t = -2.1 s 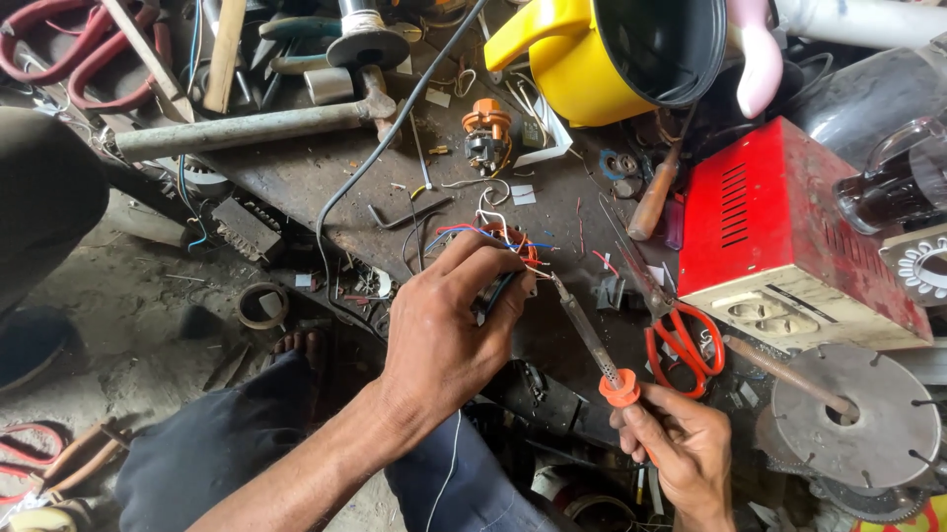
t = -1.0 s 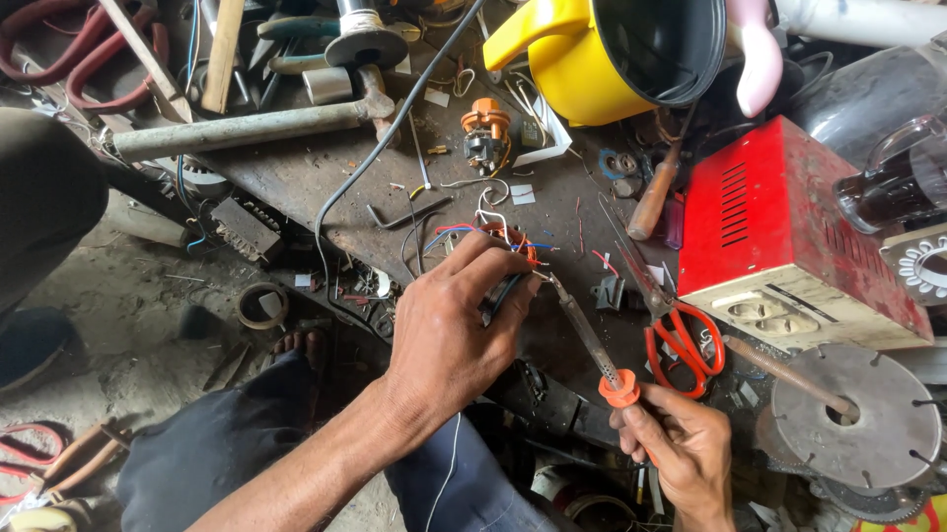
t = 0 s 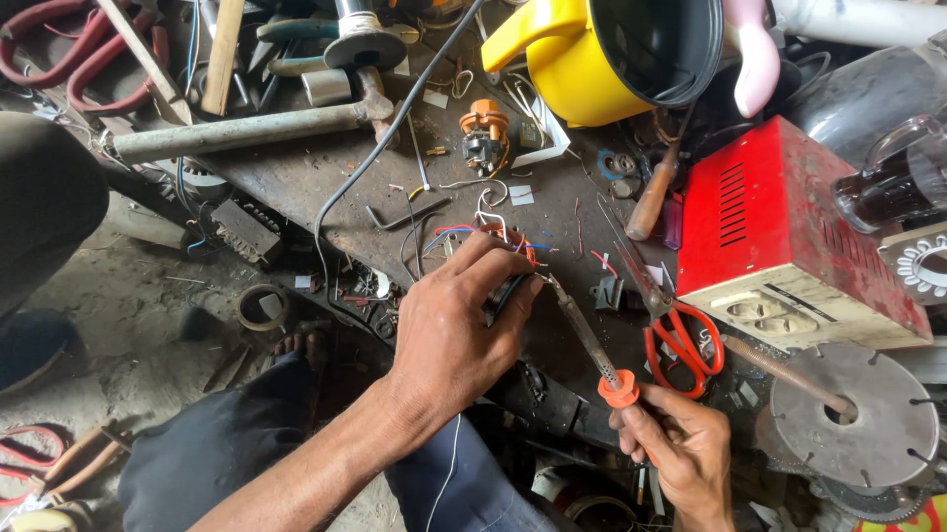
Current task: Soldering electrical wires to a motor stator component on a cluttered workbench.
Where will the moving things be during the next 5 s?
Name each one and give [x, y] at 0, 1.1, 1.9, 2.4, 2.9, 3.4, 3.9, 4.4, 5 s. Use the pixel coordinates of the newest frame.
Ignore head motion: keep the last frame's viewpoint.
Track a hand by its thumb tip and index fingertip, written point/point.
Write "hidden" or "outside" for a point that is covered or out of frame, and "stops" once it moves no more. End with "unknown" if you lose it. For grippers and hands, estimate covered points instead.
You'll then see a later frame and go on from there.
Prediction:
blue spool of solder wire: [500, 297] [502, 298] [505, 298] [464, 275] [421, 263] stops
left hand: [535, 281]/[527, 277] [536, 280]/[527, 277] [539, 285]/[533, 276] [508, 256]/[499, 255] [465, 236]/[457, 242] [470, 241]/[463, 244] stops

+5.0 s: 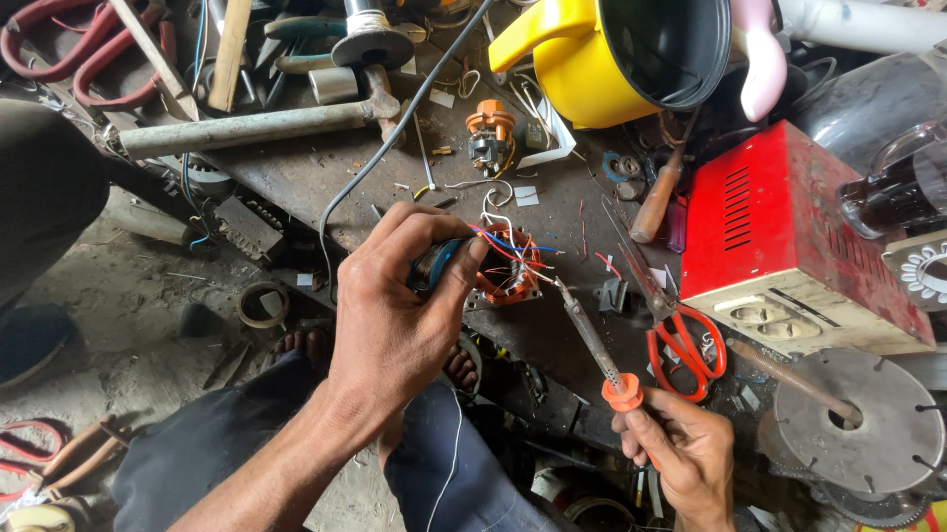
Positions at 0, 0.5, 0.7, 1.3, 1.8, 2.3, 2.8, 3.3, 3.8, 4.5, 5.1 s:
orange-handled soldering iron: [617, 383] [629, 397] [630, 395] [629, 383] [652, 376] [630, 373] [619, 390] [611, 380] stops
blue spool of solder wire: [436, 265] [448, 282] [503, 353] [549, 417] [552, 434] [477, 342] [442, 293] [453, 286] [463, 288] stops
left hand: [482, 242]/[473, 245] [501, 273]/[489, 278] [540, 357]/[531, 365] [568, 425]/[559, 404] [575, 447]/[567, 427] [525, 332]/[505, 347] [488, 271]/[477, 275] [493, 260]/[488, 262] [502, 260]/[502, 261] [503, 259]/[502, 263] [501, 261]/[495, 265]
right hand: [633, 411]/[617, 399] [642, 424]/[626, 403] [643, 424]/[626, 413] [629, 416]/[618, 396] [617, 425]/[633, 380] [643, 411]/[636, 387] [638, 423]/[617, 405] [629, 411]/[610, 400] [628, 405]/[609, 391] stops

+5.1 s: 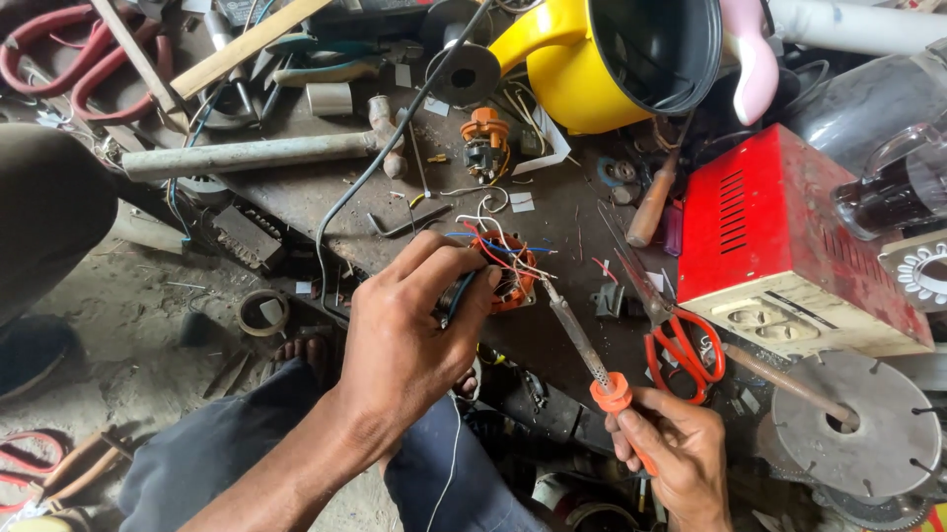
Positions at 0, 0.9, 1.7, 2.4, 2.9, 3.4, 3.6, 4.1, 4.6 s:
blue spool of solder wire: [454, 297] [460, 298] [459, 299] [462, 301] [466, 302] [472, 304] [472, 304] [478, 307] [480, 308]
left hand: [492, 268]/[486, 273] [498, 270]/[491, 276] [495, 272]/[489, 277] [503, 274]/[492, 282] [508, 274]/[503, 277] [515, 276]/[512, 276] [510, 280]/[508, 280] [522, 279]/[512, 282] [522, 281]/[514, 283]

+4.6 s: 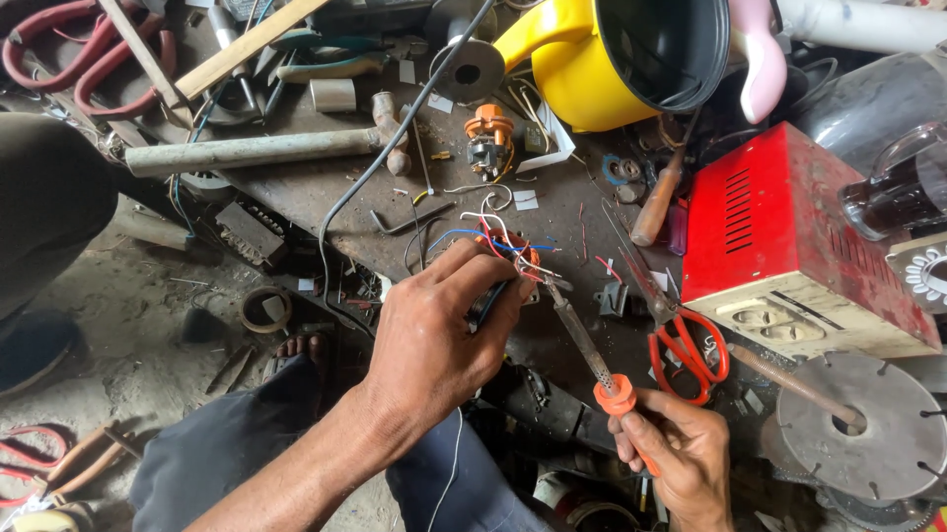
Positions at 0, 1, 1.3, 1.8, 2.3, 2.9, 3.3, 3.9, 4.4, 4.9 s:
orange-handled soldering iron: [610, 384] [609, 385] [609, 385] [609, 384] [609, 385] [610, 385] [612, 385] [637, 381] [644, 364] [612, 369]
blue spool of solder wire: [484, 306] [489, 306] [490, 307] [494, 308] [499, 307] [480, 299] [480, 299] [577, 435] [509, 376] [473, 248]
left hand: [526, 279]/[518, 281] [524, 285]/[523, 282] [525, 284]/[525, 280] [529, 284]/[525, 283] [532, 287]/[529, 283] [527, 274]/[514, 270] [527, 276]/[514, 276] [595, 446]/[585, 423] [555, 369]/[533, 375] [521, 234]/[513, 234]
right hand: [629, 417]/[612, 404] [630, 419]/[612, 400] [631, 419]/[612, 399] [629, 419]/[611, 403] [629, 419]/[611, 405] [630, 418]/[613, 400] [631, 417]/[613, 402] [615, 428]/[620, 391] [640, 405]/[629, 377] [634, 400]/[607, 385]

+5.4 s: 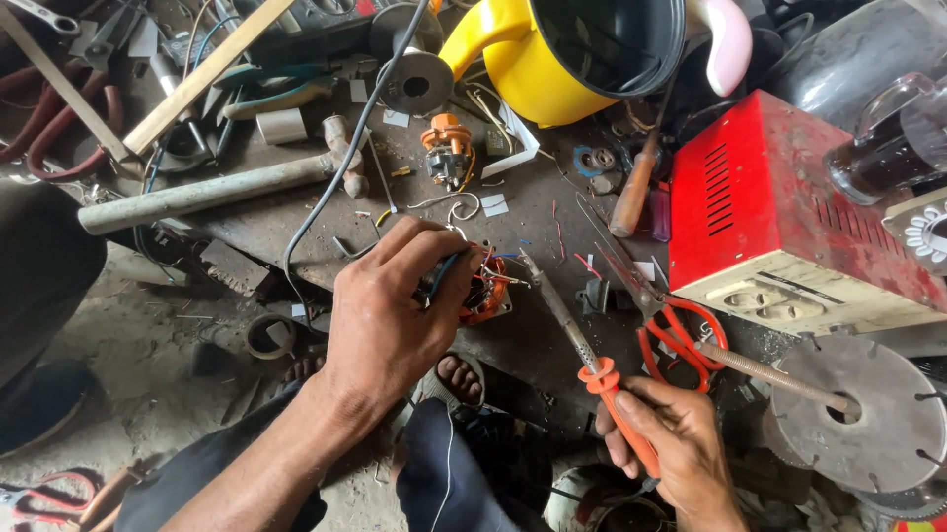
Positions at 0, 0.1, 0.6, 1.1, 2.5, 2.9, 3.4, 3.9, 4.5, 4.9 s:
orange-handled soldering iron: [593, 368] [593, 367] [594, 367] [617, 363] [599, 363] stops
right hand: [619, 397]/[592, 393] [620, 398]/[593, 394] [623, 393]/[595, 400] [627, 391]/[615, 381] [623, 398]/[598, 378] stops

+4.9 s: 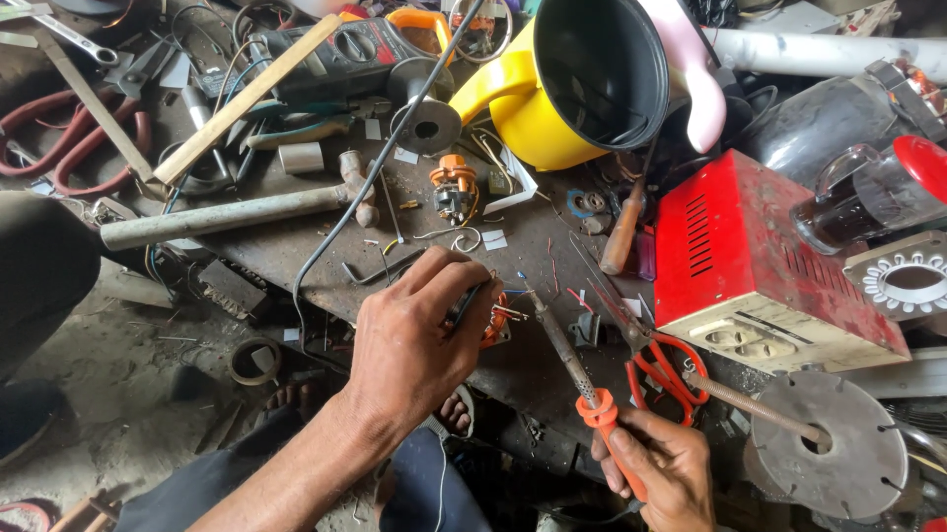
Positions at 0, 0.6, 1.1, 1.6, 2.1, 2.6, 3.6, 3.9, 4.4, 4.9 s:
blue spool of solder wire: [460, 309] [462, 310] [464, 310] [469, 311] [473, 313] [480, 313] [487, 317] [490, 317] [490, 318] [415, 288]
left hand: [495, 283]/[486, 286] [495, 285]/[488, 289] [493, 288]/[488, 285] [501, 289]/[495, 288] [505, 291]/[498, 290] [510, 291]/[504, 291] [516, 295]/[510, 292] [517, 296]/[513, 294] [520, 296]/[515, 293] [460, 262]/[454, 255]

